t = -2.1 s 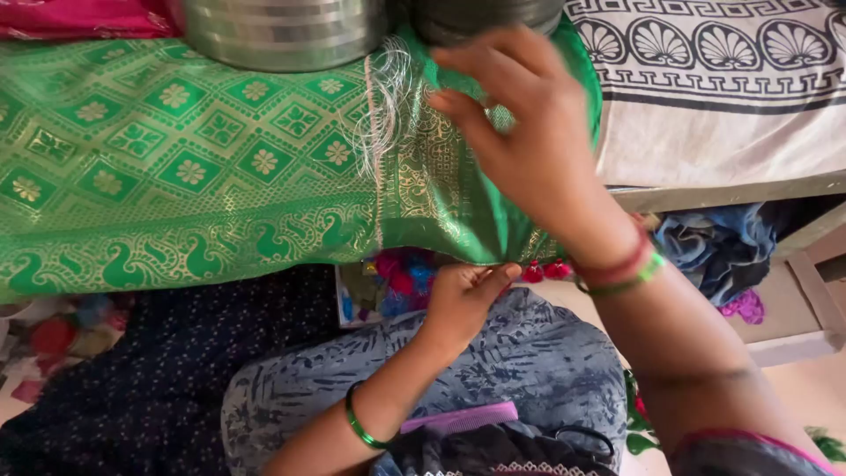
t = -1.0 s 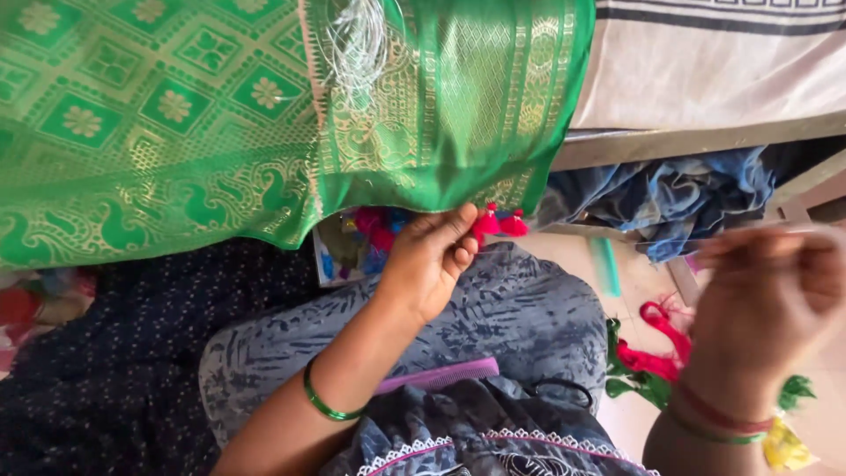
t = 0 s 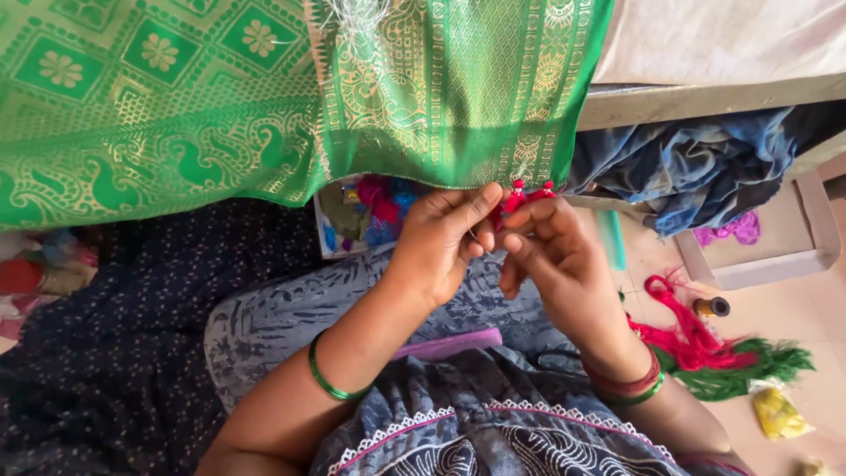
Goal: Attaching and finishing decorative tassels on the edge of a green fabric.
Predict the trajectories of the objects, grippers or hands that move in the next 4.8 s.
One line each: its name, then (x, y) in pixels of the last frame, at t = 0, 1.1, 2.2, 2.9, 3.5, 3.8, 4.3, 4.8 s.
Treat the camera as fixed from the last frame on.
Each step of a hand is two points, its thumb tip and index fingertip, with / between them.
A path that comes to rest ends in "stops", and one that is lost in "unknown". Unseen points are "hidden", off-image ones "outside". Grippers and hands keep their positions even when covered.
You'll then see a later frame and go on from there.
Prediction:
red thread bundle with needle: (496, 221) (485, 223) (464, 235) (469, 232) (469, 239) (483, 198) (436, 215) (439, 211)
left hand: (488, 192)/(496, 201) (485, 189)/(490, 204) (474, 193)/(479, 196) (475, 186)/(484, 188) (473, 190)/(483, 190) (479, 190)/(485, 191) (470, 195)/(470, 194) (467, 198)/(466, 195)
right hand: (506, 244)/(511, 225) (508, 257)/(514, 243) (460, 183)/(444, 173) (487, 171)/(481, 157) (494, 226)/(489, 190) (493, 187)/(489, 172) (525, 212)/(511, 202) (470, 194)/(444, 173)

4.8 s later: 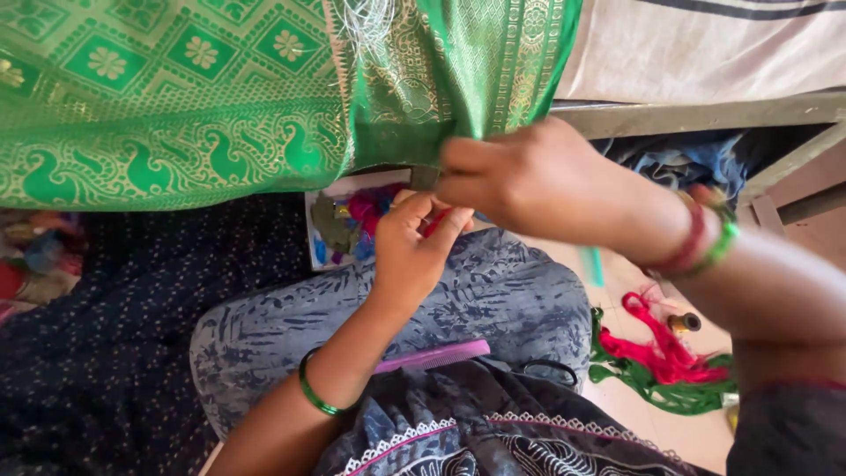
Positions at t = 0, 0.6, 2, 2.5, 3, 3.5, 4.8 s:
red thread bundle with needle: (435, 223) (457, 238) (478, 230) (477, 233) (464, 227) (474, 222) (462, 218)
left hand: (462, 212)/(461, 209) (465, 201)/(471, 200) (481, 203)/(483, 199) (467, 208)/(456, 203) (458, 207)/(448, 202) (447, 191)/(437, 201) (487, 225)/(486, 212)
right hand: (469, 205)/(445, 185) (470, 204)/(467, 176) (499, 198)/(502, 190) (493, 203)/(488, 204) (495, 202)/(491, 207) (490, 202)/(487, 202) (517, 212)/(500, 204)

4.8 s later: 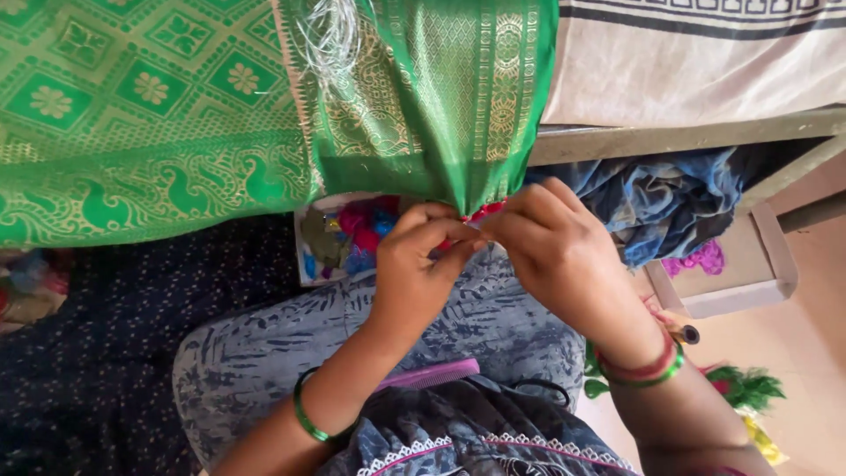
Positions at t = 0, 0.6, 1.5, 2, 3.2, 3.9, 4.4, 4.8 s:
red thread bundle with needle: (449, 239) (450, 238) (452, 237) (458, 256) (457, 255) (458, 258) (459, 252) (452, 252)
left hand: (476, 245)/(475, 231) (452, 229)/(452, 226) (473, 272)/(458, 260) (449, 254)/(452, 239) (460, 222)/(459, 222) (460, 232)/(453, 233) (472, 241)/(463, 235) (439, 222)/(432, 218)
right hand: (505, 234)/(486, 226) (473, 235)/(462, 213) (478, 241)/(481, 233) (495, 237)/(494, 224) (480, 204)/(477, 196) (499, 224)/(499, 213) (498, 250)/(505, 222) (504, 235)/(511, 233)

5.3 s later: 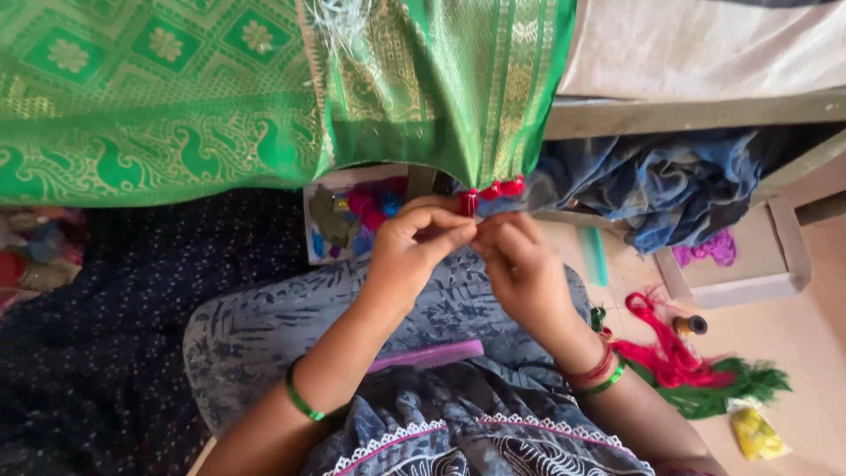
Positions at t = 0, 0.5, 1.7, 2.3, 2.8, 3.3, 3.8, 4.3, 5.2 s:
red thread bundle with needle: (467, 212) (467, 208) (445, 191) (461, 201) (460, 208) (462, 207) (426, 237) (459, 262) (553, 262)
black-handled scissors: hidden hidden (558, 265) (628, 229) (589, 207) (537, 189) (548, 260) (532, 285) (507, 323)
left hand: (467, 232)/(462, 228) (459, 203)/(463, 182) (428, 185)/(428, 177) (475, 166)/(482, 161) (466, 188)/(476, 183) (465, 193)/(476, 195) (426, 227)/(435, 227) (454, 241)/(472, 242) (422, 234)/(438, 215)
right hand: (488, 242)/(485, 238) (545, 414)/(529, 390) (577, 321)/(599, 312) (651, 300)/(667, 245) (624, 274)/(642, 223) (569, 257)/(594, 206) (588, 303)/(597, 276) (474, 314)/(467, 291) (565, 267)/(564, 263)

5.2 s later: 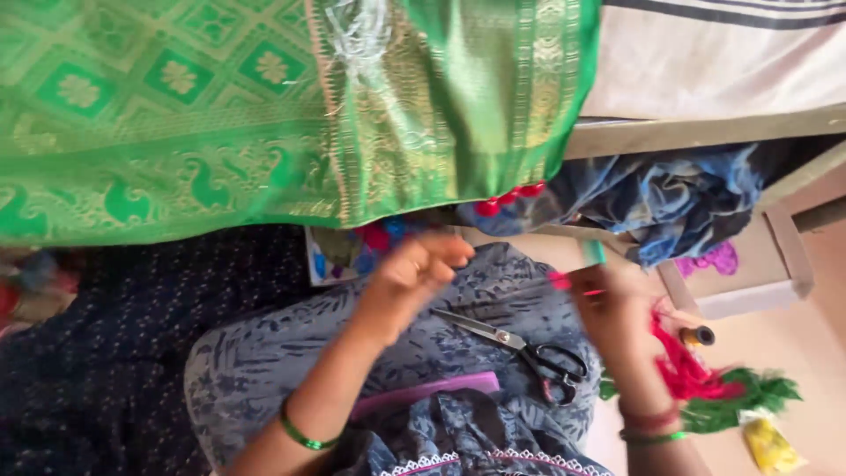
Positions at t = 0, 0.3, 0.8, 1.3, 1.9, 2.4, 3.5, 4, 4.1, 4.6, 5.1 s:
red thread bundle with needle: (566, 283) (500, 305) (665, 337) (654, 331) (386, 320) (259, 376) (263, 367) stops
green thread bundle with needle: hidden hidden hidden hidden hidden hidden (610, 314) (758, 333) (751, 328) (646, 236) (670, 240)
left hand: (433, 258)/(449, 237) (499, 317)/(499, 291) (501, 204)/(516, 209) (463, 180)/(497, 191) (364, 355)/(369, 349) (225, 375)/(219, 367) (413, 305)/(411, 301) (429, 298)/(424, 293) (450, 300)/(445, 292) (510, 299)/(500, 314) (455, 289)/(459, 279)
right hand: (577, 285)/(575, 280) (530, 289)/(530, 286) (741, 316)/(744, 317) (699, 310)/(696, 300) (435, 290)/(436, 284) (413, 321)/(414, 311) (577, 331)/(577, 313) (787, 317)/(785, 310) (759, 305)/(759, 294) (744, 173)/(738, 156) (693, 195)/(679, 177)

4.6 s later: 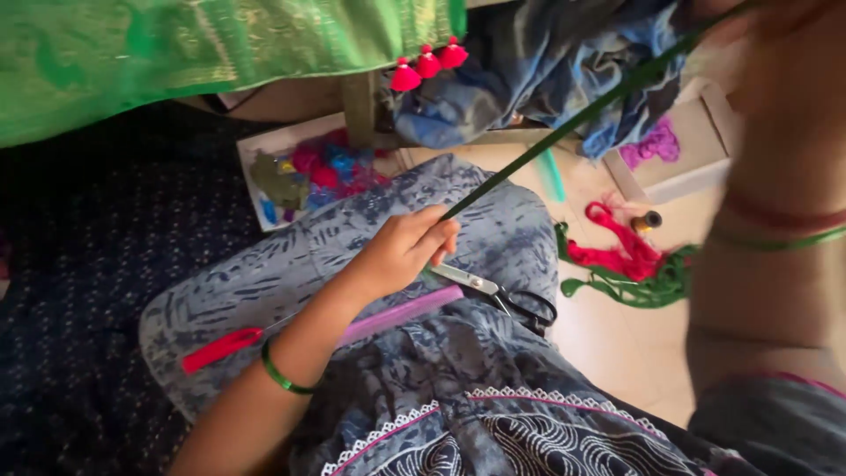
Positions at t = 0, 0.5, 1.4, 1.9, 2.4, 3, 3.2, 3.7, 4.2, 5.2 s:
pink-purple comb: (397, 313) (397, 313) (376, 315) (388, 305) (549, 195) (529, 176) (567, 170) (553, 166) (509, 174) (525, 184)
green thread bundle with needle: (575, 122) (603, 124) (399, 199) (444, 210) (468, 216) (449, 233) (445, 231) (441, 231) (431, 236) (423, 234)
left hand: (453, 224)/(447, 243) (401, 227)/(404, 216) (383, 83)/(392, 72) unknown
right hand: (664, 10)/outside (611, 53)/(593, 32) (423, 305)/(420, 294) (447, 301)/(447, 283) (566, 229)/(573, 225) (561, 208)/(568, 210) (565, 207)/(571, 205) (553, 204)/(557, 197) (541, 209)/(542, 200) (549, 219)/(550, 205)

